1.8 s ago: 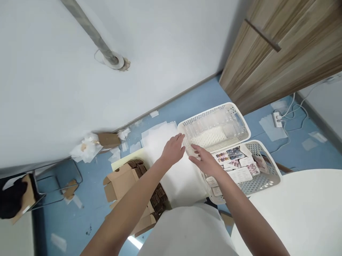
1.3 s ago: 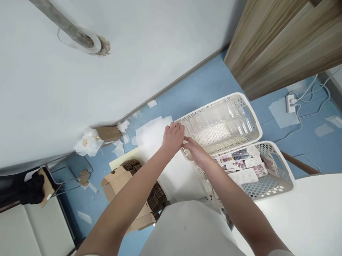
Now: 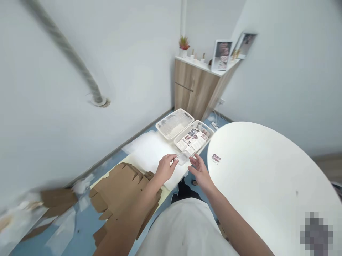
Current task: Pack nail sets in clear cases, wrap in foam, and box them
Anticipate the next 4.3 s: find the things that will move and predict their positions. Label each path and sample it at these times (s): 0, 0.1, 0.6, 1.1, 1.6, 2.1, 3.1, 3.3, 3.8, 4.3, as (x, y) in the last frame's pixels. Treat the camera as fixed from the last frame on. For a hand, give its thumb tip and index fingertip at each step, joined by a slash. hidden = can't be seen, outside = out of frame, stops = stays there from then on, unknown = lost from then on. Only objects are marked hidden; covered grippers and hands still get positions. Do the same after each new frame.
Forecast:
clear plastic hinged case: (182, 159) (192, 164) (239, 195) (275, 214) (286, 220) (289, 217) (293, 216) (293, 219) (300, 222) (304, 229)
left hand: (178, 161)/(179, 158) (186, 164)/(188, 162) (232, 189)/(233, 187) (274, 206)/(266, 202) (284, 204)/(275, 200) (294, 214)/(286, 211) (289, 233)/(281, 196) (290, 232)/(289, 204) (298, 235)/(293, 207) (306, 245)/(296, 214)
right hand: (189, 166)/(194, 154) (201, 172)/(206, 160) (246, 203)/(247, 193) (289, 218)/(285, 205) (303, 225)/(293, 221) (299, 221)/(290, 215) (310, 226)/(300, 216) (310, 227)/(299, 216) (309, 243)/(309, 219) (310, 250)/(314, 230)

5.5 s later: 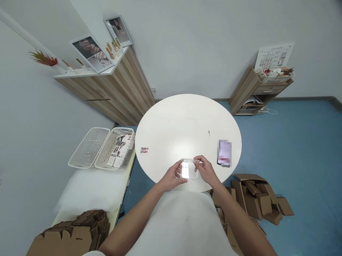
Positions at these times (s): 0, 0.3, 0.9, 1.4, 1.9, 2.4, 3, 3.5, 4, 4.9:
clear plastic hinged case: (189, 169) (188, 164) (186, 167) (185, 166) (186, 165) (186, 158) stops
left hand: (187, 181)/(185, 160) (186, 182)/(182, 161) (182, 182)/(181, 164) (182, 182)/(179, 166) (183, 182)/(179, 171) (184, 177)/(180, 165) (170, 178)/(168, 176) (151, 167)/(152, 162) (143, 157)/(143, 146) (143, 158)/(144, 148)
right hand: (196, 162)/(194, 162) (194, 161)/(192, 165) (189, 179)/(192, 169) (188, 178)/(191, 169) (189, 178)/(191, 170) (189, 171)/(190, 165) (194, 178)/(197, 172) (171, 170)/(173, 166) (148, 156)/(151, 148) (149, 158)/(151, 147)

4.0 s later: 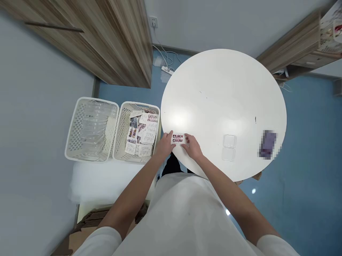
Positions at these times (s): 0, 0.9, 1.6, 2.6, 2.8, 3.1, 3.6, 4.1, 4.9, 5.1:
clear plastic hinged case: (229, 147) (229, 147) (229, 147) (229, 147) (229, 147) (228, 146) (238, 159) (247, 180) (245, 193) (245, 192)
card of red press-on nails: (178, 139) (180, 140) (220, 157) (228, 154) (227, 153) (227, 153) (236, 166) (245, 188) (246, 195) (246, 194)
left hand: (175, 145)/(173, 131) (176, 146)/(176, 133) (214, 163)/(215, 150) (221, 159)/(223, 147) (222, 161)/(222, 147) (223, 159)/(216, 147) (233, 163)/(226, 156) (241, 188)/(237, 173) (240, 192)/(237, 179) (238, 189)/(237, 180)
right hand: (183, 145)/(185, 134) (185, 147)/(186, 134) (222, 163)/(222, 150) (230, 160)/(229, 149) (230, 159)/(229, 149) (230, 159)/(229, 148) (242, 170)/(240, 158) (261, 184)/(249, 174) (261, 198)/(252, 182) (256, 201)/(249, 184)

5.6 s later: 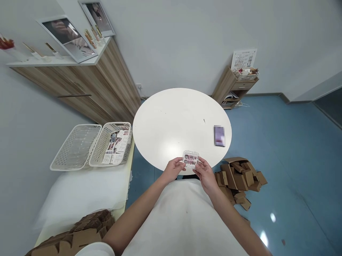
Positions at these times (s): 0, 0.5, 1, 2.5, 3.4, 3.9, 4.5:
clear plastic hinged case: (190, 159) (195, 152) (204, 148) (173, 143) (141, 137) stops
card of red press-on nails: (190, 160) (197, 154) (203, 149) (174, 144) (142, 137) stops
left hand: (186, 164)/(186, 160) (192, 157)/(192, 156) (202, 152)/(198, 151) (172, 150)/(166, 142) (141, 144)/(137, 139) (140, 147)/(135, 141) (151, 157)/(149, 153)
right hand: (197, 165)/(198, 158) (203, 156)/(202, 151) (211, 150)/(209, 146) (179, 149)/(179, 140) (142, 143)/(148, 136) (142, 146)/(150, 137) (159, 159)/(160, 153)

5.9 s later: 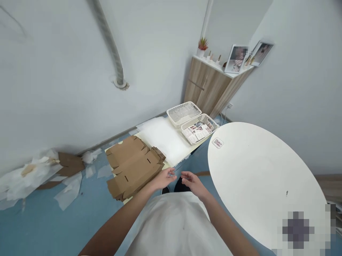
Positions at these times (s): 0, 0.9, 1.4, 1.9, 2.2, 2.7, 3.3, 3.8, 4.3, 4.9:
white foam sheet: hidden (161, 132) (161, 132) (162, 133) (168, 140) (184, 152) (233, 174) (245, 189) (267, 185) (246, 185)
left hand: (178, 177)/(176, 170) (174, 145)/(172, 144) (169, 142)/(169, 145) (173, 148)/(174, 145) (174, 158)/(170, 151) (179, 162)/(171, 156) (223, 173)/(218, 160) (236, 179)/(237, 168) (255, 172)/(258, 165) (232, 177)/(234, 171)
right hand: (183, 180)/(181, 174) (174, 150)/(174, 142) (171, 149)/(168, 144) (175, 144)/(173, 144) (181, 147)/(181, 145) (204, 159)/(200, 153) (261, 201)/(260, 188) (256, 218)/(262, 206) (280, 207)/(293, 199) (251, 210)/(256, 203)

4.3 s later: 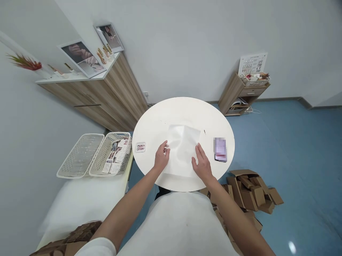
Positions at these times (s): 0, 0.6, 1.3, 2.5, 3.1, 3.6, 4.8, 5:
clear plastic hinged case: (141, 147) (141, 147) (141, 147) (141, 147) (140, 149) (141, 148) (183, 158) (182, 159)
left hand: (168, 151)/(167, 142) (169, 163)/(168, 155) (174, 179)/(174, 168) (172, 174)/(172, 163) (140, 157)/(132, 148) (141, 157)/(134, 149) (177, 173)/(176, 162) (175, 180)/(177, 171)
right hand: (194, 160)/(195, 147) (193, 173)/(195, 161) (196, 175)/(191, 165) (186, 170)/(186, 160) (139, 157)/(147, 149) (137, 155)/(144, 149) (186, 173)/(186, 166) (189, 177)/(187, 175)

